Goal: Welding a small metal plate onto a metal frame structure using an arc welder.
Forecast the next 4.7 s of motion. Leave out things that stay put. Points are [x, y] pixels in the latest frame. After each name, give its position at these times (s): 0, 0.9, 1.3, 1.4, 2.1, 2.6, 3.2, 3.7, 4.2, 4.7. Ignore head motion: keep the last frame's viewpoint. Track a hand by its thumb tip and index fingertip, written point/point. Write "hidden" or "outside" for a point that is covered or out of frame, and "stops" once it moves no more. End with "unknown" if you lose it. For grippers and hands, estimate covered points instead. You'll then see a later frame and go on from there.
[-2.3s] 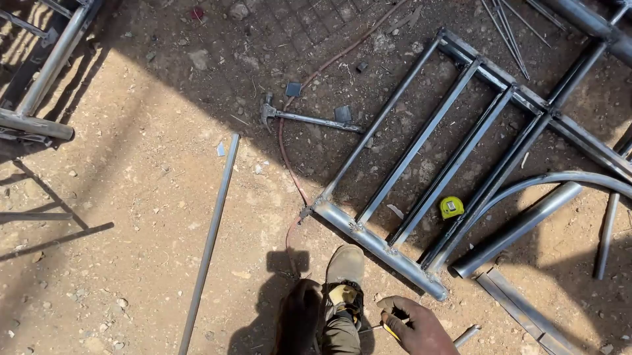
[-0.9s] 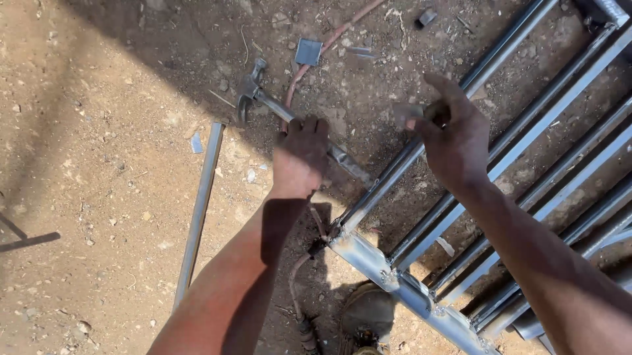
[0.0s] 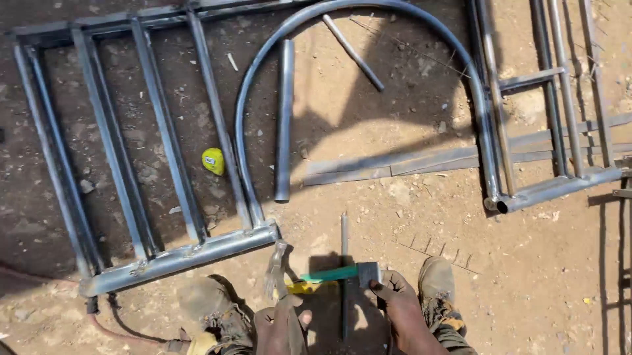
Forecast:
steel claw hammer: [282, 301] [398, 254] [379, 249] [379, 248] [385, 247] [403, 228] [406, 216] [405, 217] [398, 213] [398, 221]
small square metal plate: [368, 274] [425, 236] [414, 207] [415, 207] [425, 201] [421, 204] [417, 206] [416, 208] [414, 205] [412, 204]
left hand: [314, 322]/[304, 306] [375, 278]/[385, 282] [369, 263]/[363, 250] [367, 268]/[362, 251] [382, 258]/[373, 252] [399, 236]/[396, 250] [405, 222]/[400, 232] [410, 218]/[396, 228] [403, 215]/[391, 226] [405, 223]/[394, 233]
right hand: [376, 269]/[375, 266] [418, 244]/[417, 236] [414, 215]/[415, 209] [415, 214]/[420, 208] [415, 209]/[419, 209] [406, 210]/[415, 206] [408, 213]/[413, 210] [406, 213]/[410, 214] [406, 210]/[410, 210] [401, 210]/[408, 211]

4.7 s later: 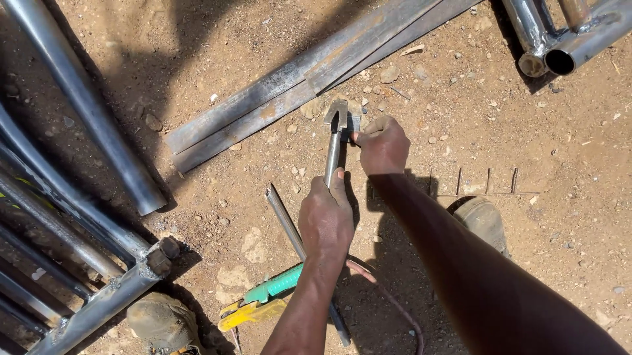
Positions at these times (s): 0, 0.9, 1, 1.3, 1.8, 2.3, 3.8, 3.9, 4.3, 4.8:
steel claw hammer: [332, 168] [328, 166] [331, 165] [327, 156] [313, 154] [348, 160] [339, 79] stops
small square metal plate: [353, 124] [353, 133] [340, 125] [338, 126] [338, 119] [377, 161] [418, 200] [427, 192] [536, 179] [550, 250]
green and yellow electrode holder: [265, 294] [265, 294] [265, 294] [265, 294] [265, 294] [265, 294] [288, 280] [301, 277] [298, 199] outside
thin wire strip with cross prongs: [472, 193] [472, 193] [472, 193] [472, 193] [472, 193] [472, 193] [435, 187] [449, 182] [549, 171] [566, 245]
left hand: [337, 171]/[335, 190] [333, 170]/[323, 183] [338, 168]/[328, 181] [337, 156]/[320, 168] [322, 150]/[305, 165] [349, 169]/[339, 175] [274, 295]/[284, 303] [292, 295]/[301, 306] unknown
right hand: [355, 136]/[366, 135] [365, 136]/[362, 138] [361, 136]/[361, 136] [359, 139]/[363, 138] [351, 137]/[360, 135] [384, 174]/[392, 169] [437, 201]/[432, 197] [446, 197]/[445, 193] [560, 194]/[555, 184] [570, 258]/[574, 271]

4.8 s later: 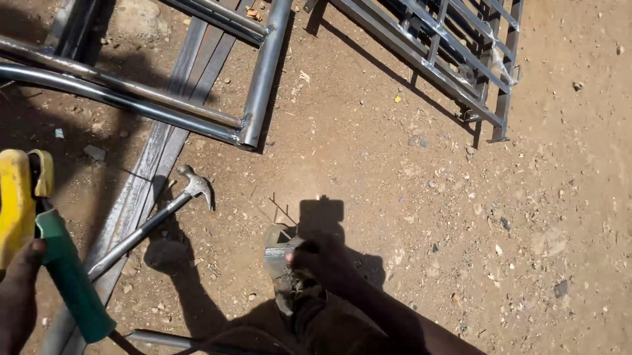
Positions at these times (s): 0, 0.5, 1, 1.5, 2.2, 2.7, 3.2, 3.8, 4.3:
small square metal plate: [278, 255] [239, 195] [254, 193] [239, 167] [250, 146] stops
green and yellow electrode holder: [49, 242] [94, 232] [100, 224] stops
thin wire strip with cross prongs: [301, 237] [263, 204] [277, 216] [272, 235] [266, 223] stops
left hand: [51, 241]/[62, 271] [93, 221]/[73, 240] [248, 201]/[246, 175] [226, 168]/[227, 160] [237, 148]/[239, 144] [239, 147]/[236, 144] stops
right hand: [288, 252]/[295, 255] [250, 194]/[248, 193] [262, 191]/[261, 189] [268, 211]/[277, 186] [255, 202]/[246, 200] [256, 201]/[246, 198] [255, 202]/[246, 199] [254, 201]/[244, 197] [254, 196]/[244, 192]

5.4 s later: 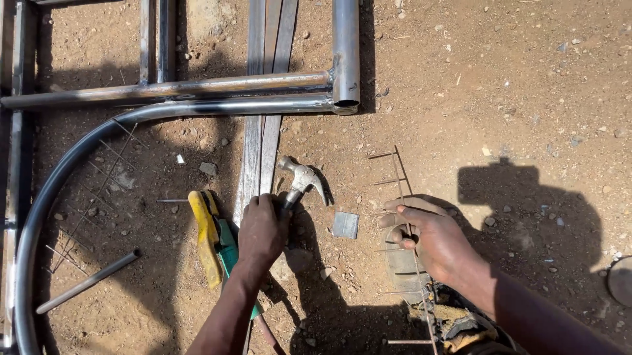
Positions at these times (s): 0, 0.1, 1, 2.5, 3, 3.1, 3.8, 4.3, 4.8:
steel claw hammer: [282, 213] [286, 208] [271, 158] [261, 157] stops
small square metal plate: [345, 225] [345, 225] [345, 225] [349, 225] [343, 116] [347, 104] [352, 98] stops
thin wire strip with cross prongs: [412, 242] [404, 250] [402, 245] [404, 244] [405, 229] [392, 221] [385, 218] stops
left hand: [289, 214]/[276, 204] [290, 217]/[282, 207] [303, 184]/[304, 173] [341, 234]/[341, 213] [329, 126]/[333, 125] [332, 116]/[337, 116] [337, 99]/[342, 102] stops
right hand: [400, 212]/[393, 206] [391, 218]/[385, 214] [390, 223]/[379, 220] [378, 208]/[384, 213] [388, 190]/[377, 190] [378, 187]/[365, 186] [366, 175]/[356, 174] stops

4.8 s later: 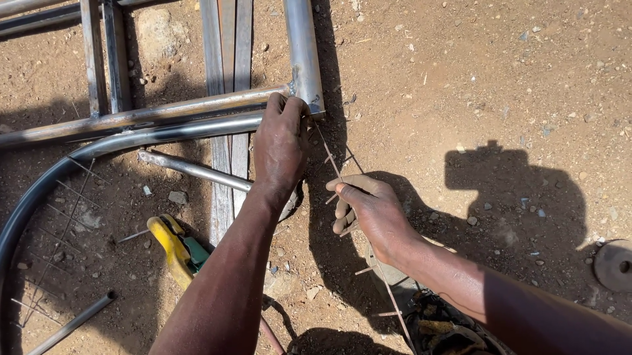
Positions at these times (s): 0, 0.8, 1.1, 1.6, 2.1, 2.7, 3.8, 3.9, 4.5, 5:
green and yellow electrode holder: [188, 253] [188, 253] [188, 253] [188, 253] [188, 253] [193, 273] [283, 221] [280, 216] [260, 222] [279, 235]
thin wire strip with cross prongs: [364, 232] [364, 232] [365, 234] [367, 234] [368, 232] [374, 234] [376, 234] [375, 231] [373, 231] [377, 236]
left hand: [303, 114]/[305, 114] [298, 123]/[293, 119] [307, 109]/[303, 120] [311, 109]/[307, 120] [301, 113]/[292, 123] [195, 265]/[194, 278] [267, 196]/[292, 212] [266, 195]/[293, 213] [256, 195]/[288, 219] [265, 206]/[283, 242]
right hand: [340, 187]/[329, 186] [337, 188]/[325, 186] [339, 188]/[326, 186] [340, 188]/[327, 186] [340, 189]/[327, 186] [346, 186]/[331, 179] [348, 183]/[343, 176] [353, 185]/[353, 175] [352, 187]/[349, 177] [350, 183]/[346, 176]

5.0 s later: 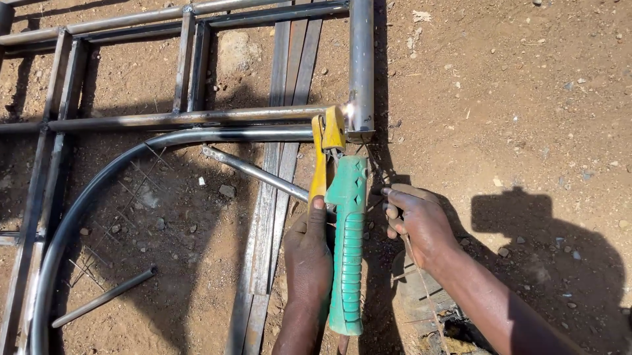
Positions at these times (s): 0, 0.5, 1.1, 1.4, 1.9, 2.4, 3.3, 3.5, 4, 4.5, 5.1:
green and yellow electrode holder: [345, 212] [344, 235] [346, 237] [347, 237] [345, 237] [354, 234] [359, 235] stops
left hand: [317, 198]/[328, 233] [316, 233]/[339, 249] [319, 232]/[334, 260] [318, 231]/[338, 253] [316, 232]/[336, 252] [327, 229]/[348, 241] [329, 230]/[351, 245] [330, 231]/[351, 252] stops

